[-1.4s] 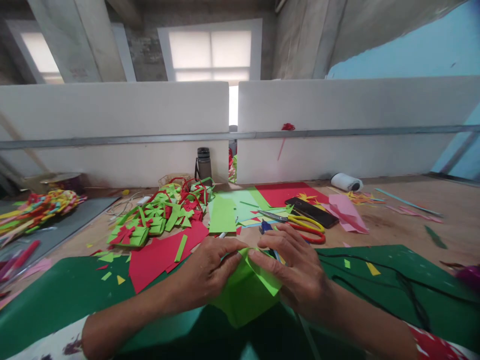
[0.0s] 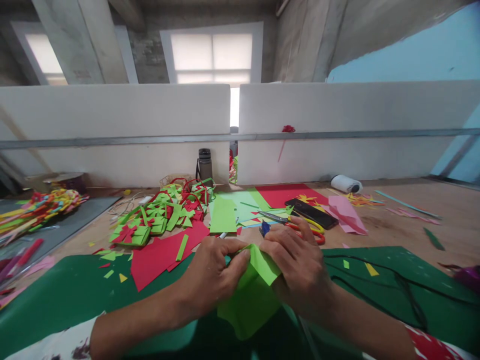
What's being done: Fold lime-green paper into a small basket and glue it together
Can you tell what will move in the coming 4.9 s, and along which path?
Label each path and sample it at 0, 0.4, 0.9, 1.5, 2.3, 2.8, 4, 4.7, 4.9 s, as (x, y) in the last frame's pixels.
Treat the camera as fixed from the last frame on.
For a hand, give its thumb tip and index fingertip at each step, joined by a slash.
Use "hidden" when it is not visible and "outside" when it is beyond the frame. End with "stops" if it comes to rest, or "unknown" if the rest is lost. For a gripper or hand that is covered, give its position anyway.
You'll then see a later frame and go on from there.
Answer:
lime-green folded paper basket: (251, 293) (254, 292) (253, 292) (252, 293) (254, 288) (253, 292) (251, 285) (254, 281) (251, 285)
left hand: (245, 252)/(251, 270) (246, 253)/(252, 269) (248, 255)/(250, 271) (245, 254)/(247, 270) (250, 263)/(253, 271) (248, 261)/(247, 276) (246, 265)/(258, 264) (239, 253)/(251, 258) (242, 250)/(248, 258)
right hand: (272, 255)/(259, 252) (267, 260)/(257, 255) (264, 260)/(255, 256) (267, 257)/(254, 252) (270, 266)/(255, 252) (270, 269)/(259, 260) (265, 266)/(254, 253) (258, 255)/(257, 259) (257, 256)/(258, 265)

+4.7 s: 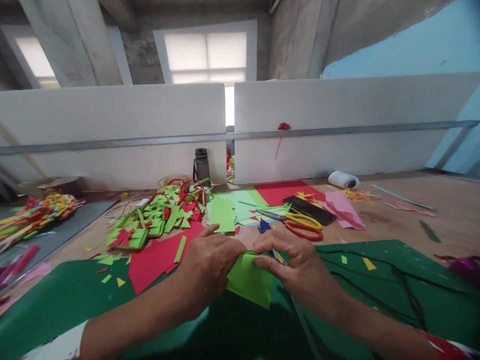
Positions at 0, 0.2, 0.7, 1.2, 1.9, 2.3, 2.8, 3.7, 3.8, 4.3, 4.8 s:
lime-green folded paper basket: (251, 280) (248, 285) (244, 299) (245, 298) (244, 300) (243, 302) (245, 279) (258, 286) stops
left hand: (235, 252)/(248, 257) (239, 249)/(245, 258) (242, 254)/(252, 268) (238, 252)/(245, 265) (241, 255)/(247, 265) (239, 259)/(248, 266) (233, 241)/(244, 250) (244, 257)/(245, 260) (244, 258)/(244, 260) (245, 254)/(248, 264) (244, 254)/(247, 266)
right hand: (254, 254)/(253, 258) (253, 255)/(254, 264) (250, 259)/(256, 272) (255, 256)/(258, 265) (259, 256)/(247, 261) (255, 256)/(245, 257) (257, 249)/(251, 249) (252, 256)/(251, 263) (252, 256)/(251, 265) (253, 258)/(250, 262) (258, 258)/(253, 266)

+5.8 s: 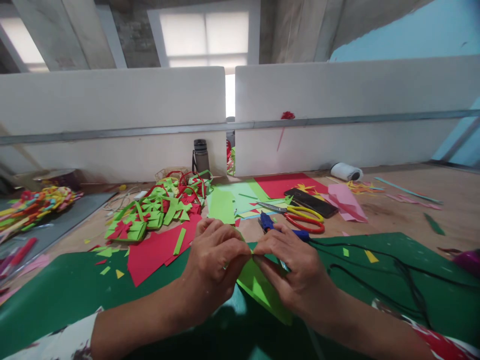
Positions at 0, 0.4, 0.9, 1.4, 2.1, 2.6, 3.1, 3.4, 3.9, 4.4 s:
lime-green folded paper basket: (260, 285) (260, 283) (259, 277) (257, 271) (254, 268) (255, 275) (255, 277) (257, 279) (249, 268) (251, 274)
left hand: (246, 248)/(250, 258) (245, 246)/(247, 253) (243, 247)/(250, 255) (246, 244)/(249, 258) (244, 244)/(247, 258) (244, 246)/(247, 258) (240, 247)/(242, 227) (249, 250)/(251, 250) (241, 237)/(244, 248) (246, 248)/(250, 257)
right hand: (260, 253)/(255, 263) (263, 253)/(258, 264) (258, 247)/(256, 255) (258, 247)/(255, 253) (259, 246)/(257, 255) (257, 247)/(259, 259) (258, 247)/(258, 258) (256, 247)/(256, 258) (258, 242)/(254, 250) (259, 250)/(253, 259)

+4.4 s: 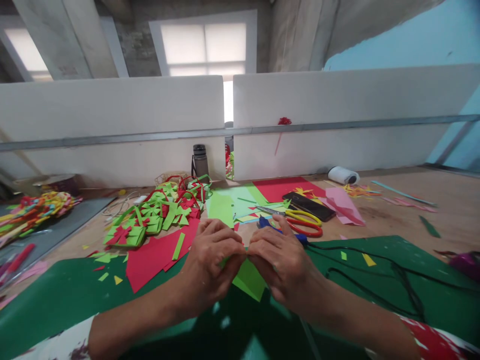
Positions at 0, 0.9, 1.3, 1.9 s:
lime-green folded paper basket: (249, 278) (245, 270) (241, 275) (241, 259)
left hand: (243, 252)/(248, 261) (228, 243)/(240, 230) (232, 246)/(241, 257) (228, 237)/(235, 246)
right hand: (256, 253)/(251, 263) (262, 237)/(256, 244) (257, 251)/(250, 256) (288, 240)/(272, 228)

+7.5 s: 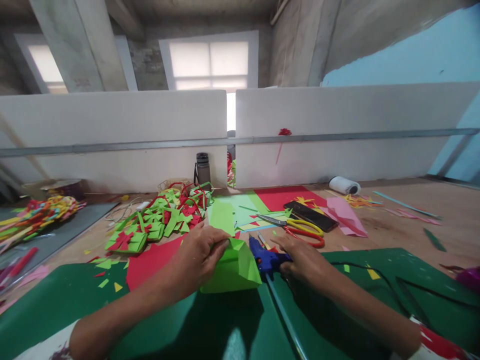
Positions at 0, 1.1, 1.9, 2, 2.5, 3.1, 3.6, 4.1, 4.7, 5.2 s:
lime-green folded paper basket: (234, 268) (248, 288) (250, 291) (251, 291) (239, 280) (234, 290) (230, 294) (228, 306) (226, 310) (230, 312)
blue hot glue gun: (267, 259) (253, 248) stops
left hand: (228, 241)/(231, 252) (238, 256)/(249, 257) (242, 263)/(251, 269) (242, 261)/(250, 269) (231, 250)/(239, 262) (224, 256)/(231, 270) (197, 230)/(210, 231) (206, 263)/(219, 268) (210, 265)/(209, 278) (210, 267)/(204, 278)
right hand: (287, 262)/(269, 239) (252, 258)/(250, 264) (250, 264)/(250, 268) (250, 265)/(251, 270) (242, 251)/(241, 261) (240, 256)/(241, 268) (243, 245)/(250, 260) (237, 258)/(243, 269) (236, 266)/(240, 276) (238, 264)/(251, 279)

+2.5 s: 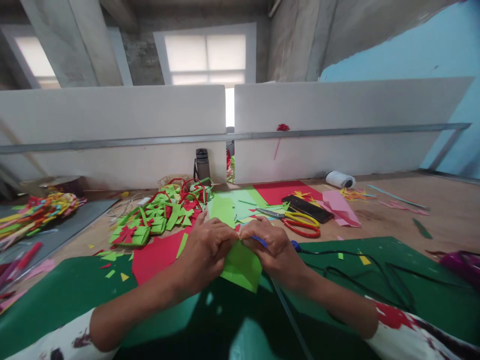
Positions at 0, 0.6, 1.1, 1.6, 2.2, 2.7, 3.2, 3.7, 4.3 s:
lime-green folded paper basket: (241, 265) (236, 274) (232, 278) (231, 289) (229, 293) (233, 295) (233, 291) (231, 295) (230, 300)
left hand: (233, 238)/(240, 249) (227, 244)/(233, 256) (201, 220)/(212, 222) (209, 251)/(222, 256) (213, 254)/(212, 265) (213, 256)/(207, 266) (212, 253)/(205, 263) (213, 256)/(207, 263) (214, 256)/(211, 266)
right hand: (244, 239)/(242, 248) (242, 244)/(242, 254) (244, 234)/(251, 247) (239, 246)/(244, 256) (237, 254)/(241, 263) (239, 252)/(251, 266) (242, 248)/(256, 263) (239, 252)/(240, 262) (239, 256)/(246, 267)

